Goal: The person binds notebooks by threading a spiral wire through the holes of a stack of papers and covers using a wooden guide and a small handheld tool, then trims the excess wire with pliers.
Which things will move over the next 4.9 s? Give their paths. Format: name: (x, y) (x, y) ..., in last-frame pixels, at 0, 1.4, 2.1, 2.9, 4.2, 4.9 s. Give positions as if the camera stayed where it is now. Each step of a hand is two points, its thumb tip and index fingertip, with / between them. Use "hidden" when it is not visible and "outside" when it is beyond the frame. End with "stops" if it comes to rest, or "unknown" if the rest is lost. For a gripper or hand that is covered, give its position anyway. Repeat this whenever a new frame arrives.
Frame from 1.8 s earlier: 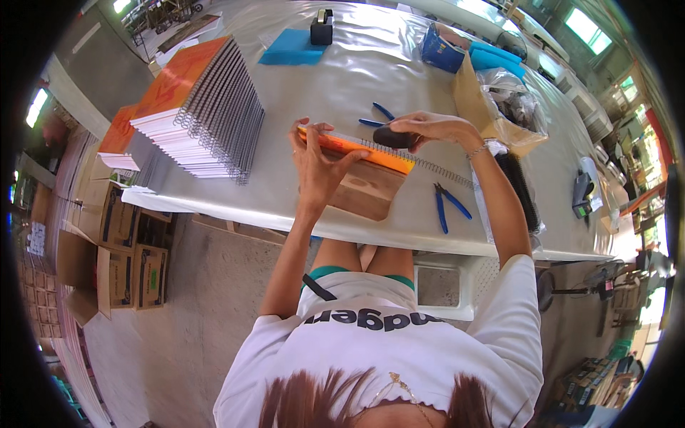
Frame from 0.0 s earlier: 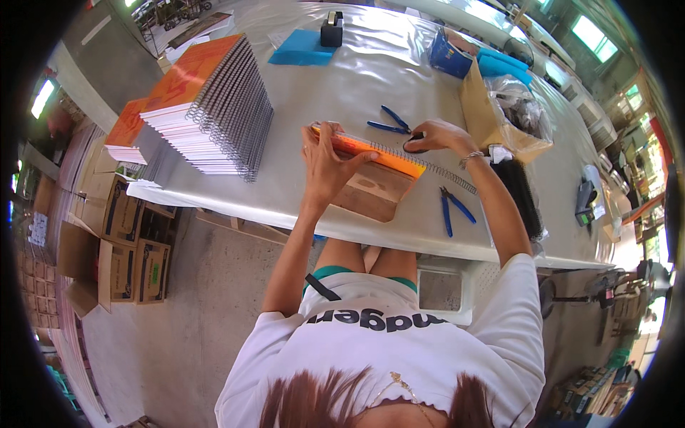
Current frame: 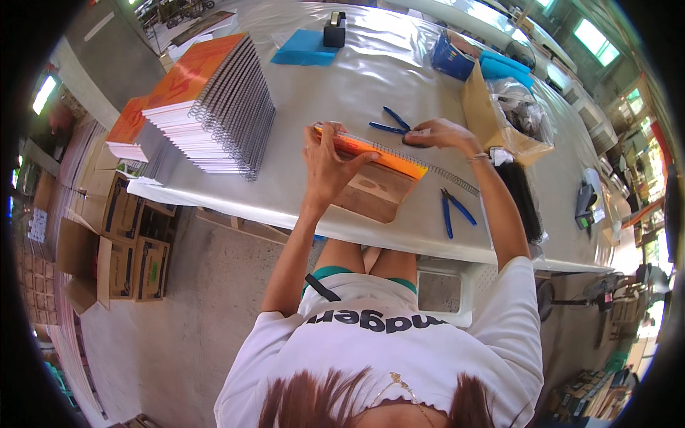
orange notebook: (381, 157) (372, 153) (371, 152) (372, 154) (395, 164) (396, 169)
wooden guide stand: (374, 193) (362, 188) (362, 187) (362, 188) (387, 198) (402, 196)
black handheld pad tool: (415, 139) (406, 142) (381, 131) (362, 127) (438, 136) (438, 136)
blue-handled pliers: (452, 207) (452, 207) (452, 207) (452, 207) (452, 207) (358, 197)
black spiral wire: (423, 163) (403, 152) (391, 149) (385, 149) (403, 156) (402, 160)
left hand: (375, 159)/(342, 134) (340, 138)/(331, 117) (334, 140)/(331, 120) (329, 136)/(327, 113) (352, 167)/(349, 153) (347, 171)/(351, 158)
right hand: (408, 140)/(413, 135) (388, 145)/(395, 141) (372, 141)/(374, 133) (358, 133)/(362, 129) (446, 184)/(467, 158) (357, 218)/(373, 185)

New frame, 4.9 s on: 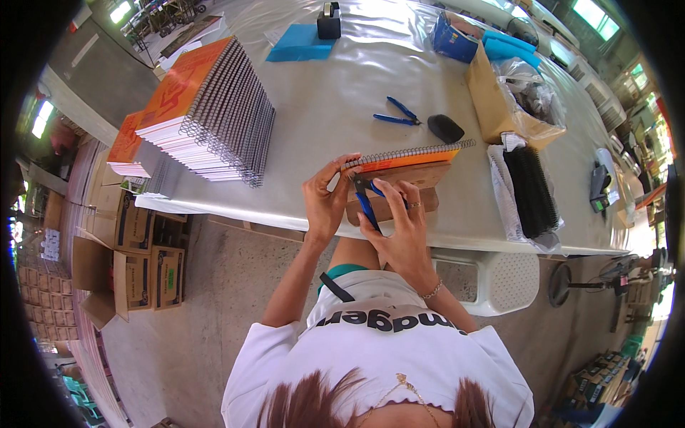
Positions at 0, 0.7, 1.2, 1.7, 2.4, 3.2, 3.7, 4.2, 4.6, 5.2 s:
orange notebook: (405, 162) (403, 162) (248, 47) (179, 81) stops
orange notebook: (125, 138) (125, 138) (125, 138) (125, 138) (125, 138) (129, 141) (112, 98) (477, 111) (467, 133) (439, 149)
wooden guide stand: (412, 190) (387, 195) (393, 188) stops
blue-handled pliers: (366, 196) (426, 197) (457, 183) (456, 181) (458, 181) (460, 182) (463, 184) (470, 189) stops
black spiral wire: (410, 152) (409, 154) (308, 107) (210, 75) (216, 73) (216, 73) hidden hidden hidden hidden
left hand: (353, 170)/(356, 156) (352, 173)/(357, 157) (175, 77)/(177, 73) (127, 112)/(128, 117) (139, 115)/(141, 118) (125, 156)/(127, 157) (132, 154)/(113, 154) (403, 157)/(390, 138) (319, 171)/(306, 161) (332, 179)/(310, 162)
right hand: (367, 218)/(380, 183) (412, 206)/(426, 182) (455, 194)/(462, 180) (455, 194)/(463, 180) (457, 193)/(464, 179) (459, 193)/(465, 180) (445, 158)/(445, 141) (484, 155)/(488, 137) (486, 158)/(492, 143) (462, 165)/(466, 152)

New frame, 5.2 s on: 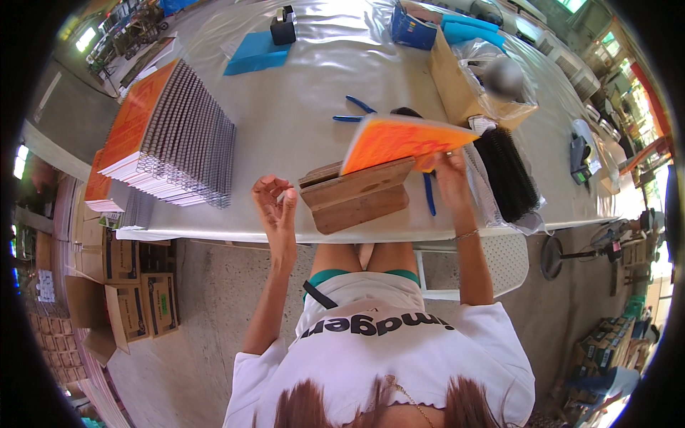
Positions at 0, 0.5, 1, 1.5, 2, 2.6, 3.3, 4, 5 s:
orange notebook: (405, 142) (324, 165) (333, 165) (319, 163) (314, 163) (308, 165) (308, 163) (306, 162) (325, 164)
wooden guide stand: (358, 196) (358, 196) (358, 196) (358, 196) (358, 196) (309, 198) (303, 202) (301, 203) (319, 211)
black handheld pad tool: (406, 112) (406, 112) (406, 112) (406, 112) (406, 112) (406, 112) (404, 136) (411, 159) (385, 158)
black spiral wire: hidden hidden hidden (435, 159) (423, 166) (412, 177) (417, 191) (422, 195) (424, 185)
left hand: (295, 191)/(272, 176) (302, 181)/(279, 145) (296, 162)/(261, 135) (400, 182)/(381, 150) (397, 173)/(377, 161) (393, 184)/(396, 170) (397, 190)/(391, 177) (395, 196)/(388, 174) (377, 186)/(354, 168)
right hand: (431, 156)/(433, 142) (492, 154)/(494, 137) (492, 150)/(493, 142) (430, 163)/(424, 153) (413, 171)/(409, 158) (411, 172)/(412, 172) (407, 154)/(394, 124) (443, 150)/(399, 143) (388, 174)/(372, 153)

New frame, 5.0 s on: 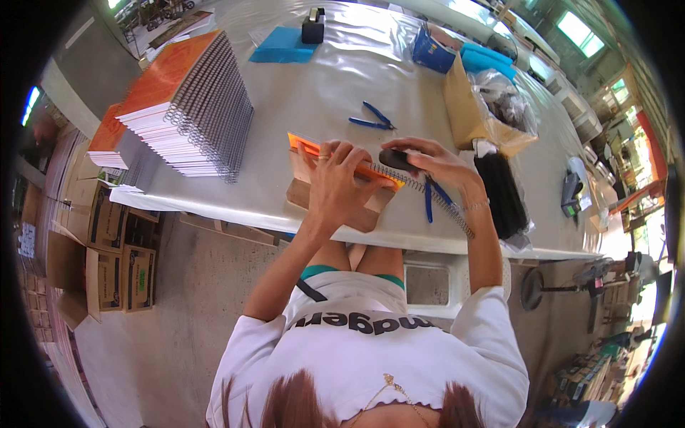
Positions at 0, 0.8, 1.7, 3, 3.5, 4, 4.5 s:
orange notebook: (337, 158) (356, 161) (355, 160) (347, 158) (343, 159) stops
wooden guide stand: (332, 195) (356, 200) (353, 199) (342, 195) stops
black handheld pad tool: (397, 159) (394, 150) (384, 141) (376, 140) (357, 112) (328, 140) (354, 146)
black spiral wire: (428, 189) (423, 180) (411, 173) (369, 157) (364, 159) (357, 163) (356, 158)
left hand: (384, 185)/(365, 165) (365, 171)/(342, 149) (359, 164)/(332, 136) (323, 146)/(306, 121) (313, 144)/(302, 121) (309, 144)/(299, 116) (308, 145)/(293, 115)
right hand: (398, 174)/(384, 154) (388, 154)/(384, 141) (387, 134)/(372, 140) (351, 139)/(364, 140) (344, 113)/(342, 134) (329, 130)/(326, 127) (323, 150)/(334, 135)

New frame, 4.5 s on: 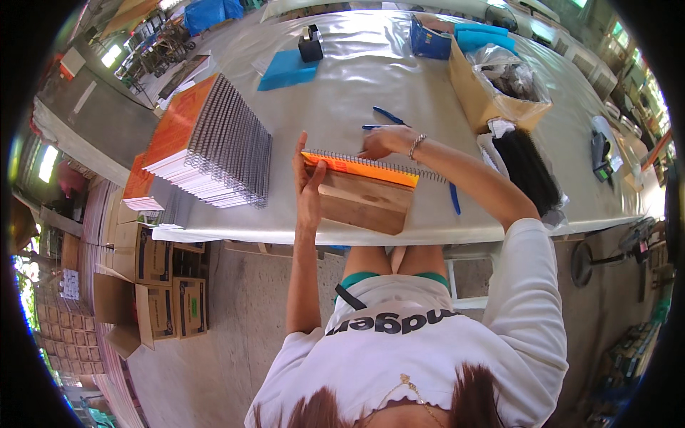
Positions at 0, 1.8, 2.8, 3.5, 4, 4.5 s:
orange notebook: (360, 169) (401, 168) (356, 147) (155, 117) (181, 125) (176, 124)
wooden guide stand: (364, 202) (417, 195) (389, 195) stops
black handheld pad tool: (371, 153) (425, 128) stops
blue-handled pliers: (454, 196) (360, 206) (459, 178) stops
black spiral wire: (377, 164) (412, 159) (379, 120) (181, 90) (216, 112) (210, 111)
left hand: (324, 161)/(306, 135) (355, 184)/(357, 172) (296, 154)/(297, 135) (126, 52)/(131, 52) (193, 67)/(199, 54) (165, 135)/(162, 125)
right hand: (343, 162)/(353, 145) (366, 222)/(367, 188) (458, 186)/(461, 169) stops

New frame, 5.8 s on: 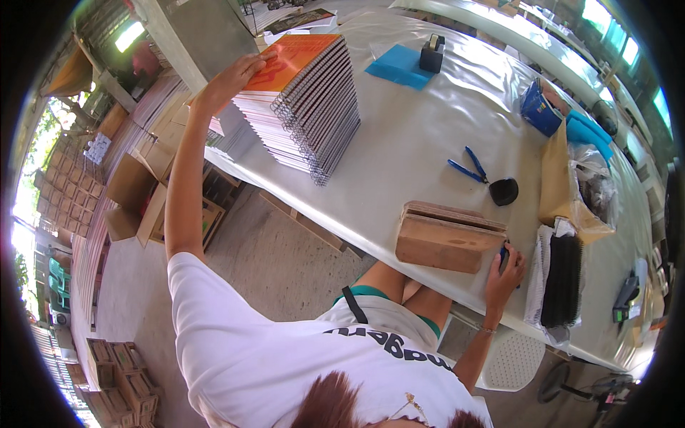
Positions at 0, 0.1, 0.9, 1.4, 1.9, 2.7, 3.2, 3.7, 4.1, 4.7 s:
orange notebook: hidden hidden (188, 94) (339, 127) (554, 207) (471, 218) (427, 202) (437, 212) (440, 212) (426, 208)
left hand: (262, 64)/(266, 57) (256, 60)/(261, 55) (178, 110)/(178, 105) (370, 153)/(348, 114) (448, 222)/(450, 194) (411, 219)/(400, 186) (396, 191)/(396, 157) (384, 163)/(400, 167) (417, 195)/(401, 159) (484, 246)/(472, 229)
right hand: (499, 259)/(508, 246) (499, 258)/(508, 246) (510, 256)/(519, 247) (475, 235)/(496, 193) (546, 243)/(549, 232) (497, 243)/(504, 227) (564, 261)/(572, 251) (568, 265)/(571, 255) (578, 267)/(580, 253) (504, 251)/(503, 236)

